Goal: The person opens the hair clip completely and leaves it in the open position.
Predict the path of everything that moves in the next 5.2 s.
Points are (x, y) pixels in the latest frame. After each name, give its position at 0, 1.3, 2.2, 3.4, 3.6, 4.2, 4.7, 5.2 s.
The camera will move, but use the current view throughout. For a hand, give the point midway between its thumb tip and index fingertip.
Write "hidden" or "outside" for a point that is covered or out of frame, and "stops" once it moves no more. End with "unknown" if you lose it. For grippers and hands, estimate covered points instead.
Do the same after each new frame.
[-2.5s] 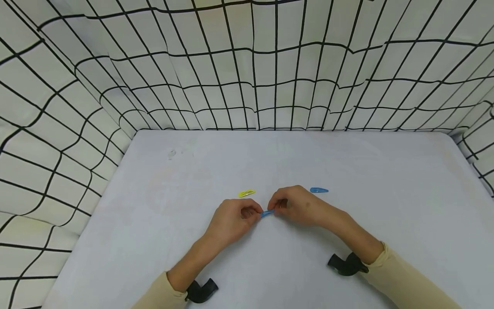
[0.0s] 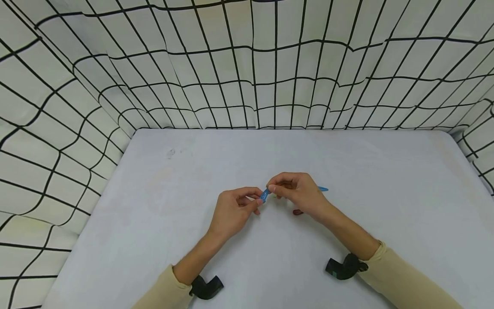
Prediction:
blue hair clip: (265, 195) (264, 197) (265, 196) (264, 200) (265, 200) (258, 205) (255, 209) (251, 212)
left hand: (254, 199) (251, 201) (253, 202) (251, 205) (251, 205) (247, 209) (243, 211) (240, 214)
right hand: (258, 188) (258, 190) (259, 190) (258, 197) (257, 198) (255, 206) (253, 210) (251, 213)

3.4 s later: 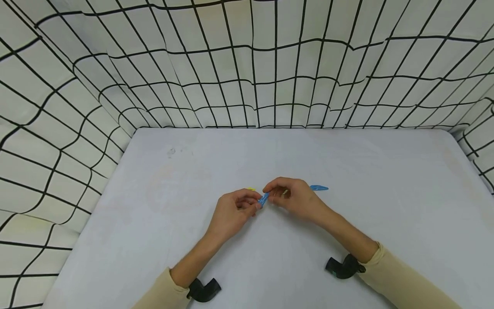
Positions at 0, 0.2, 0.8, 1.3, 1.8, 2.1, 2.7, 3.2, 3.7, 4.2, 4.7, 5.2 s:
blue hair clip: (264, 199) (264, 199) (258, 205) (255, 208) (251, 212) (252, 213) (250, 217) stops
left hand: (251, 204) (251, 204) (246, 208) (243, 210) (240, 213) (239, 215) (236, 220) (236, 220) (238, 213) (243, 202) (252, 194) (256, 191)
right hand: (257, 196) (257, 197) (255, 205) (253, 209) (251, 212) (251, 213) (250, 217) (250, 218) (254, 213) (260, 203) (266, 192) (276, 183)

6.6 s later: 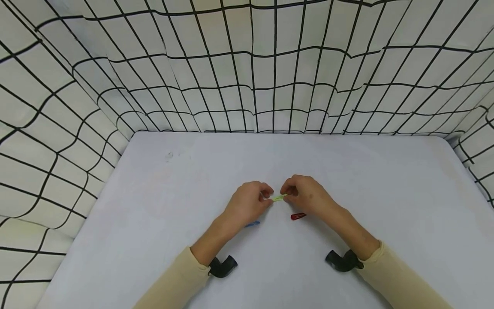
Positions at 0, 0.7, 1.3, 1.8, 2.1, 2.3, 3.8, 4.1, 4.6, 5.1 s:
light green hair clip: (279, 198) (278, 196) (277, 194) (276, 193) (278, 193) (278, 190) (276, 185) stops
right hand: (275, 197) (274, 196) (272, 196) (271, 195) (272, 194) (272, 191) (271, 183) stops

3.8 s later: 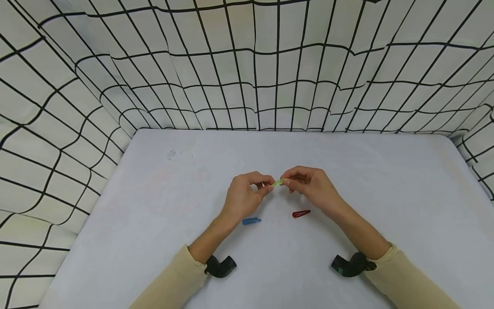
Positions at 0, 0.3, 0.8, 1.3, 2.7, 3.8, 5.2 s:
light green hair clip: (278, 183) (278, 183) (278, 182) (279, 183) (280, 184) (281, 183) (279, 194)
left hand: (265, 187) (265, 186) (266, 186) (266, 187) (267, 188) (266, 187) (265, 197)
right hand: (272, 181) (272, 180) (273, 181) (274, 181) (274, 181) (276, 184) (274, 195)

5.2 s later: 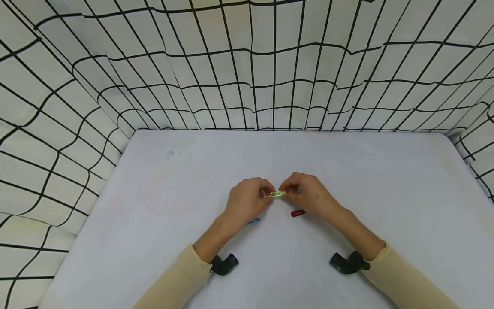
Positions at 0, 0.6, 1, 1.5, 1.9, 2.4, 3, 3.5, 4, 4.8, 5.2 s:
left hand: (263, 197) (262, 199) (262, 200) (263, 199) (270, 200) (277, 207) (281, 210) (282, 213) stops
right hand: (272, 195) (272, 199) (272, 200) (274, 197) (278, 195) (286, 198) (294, 204) (296, 211) stops

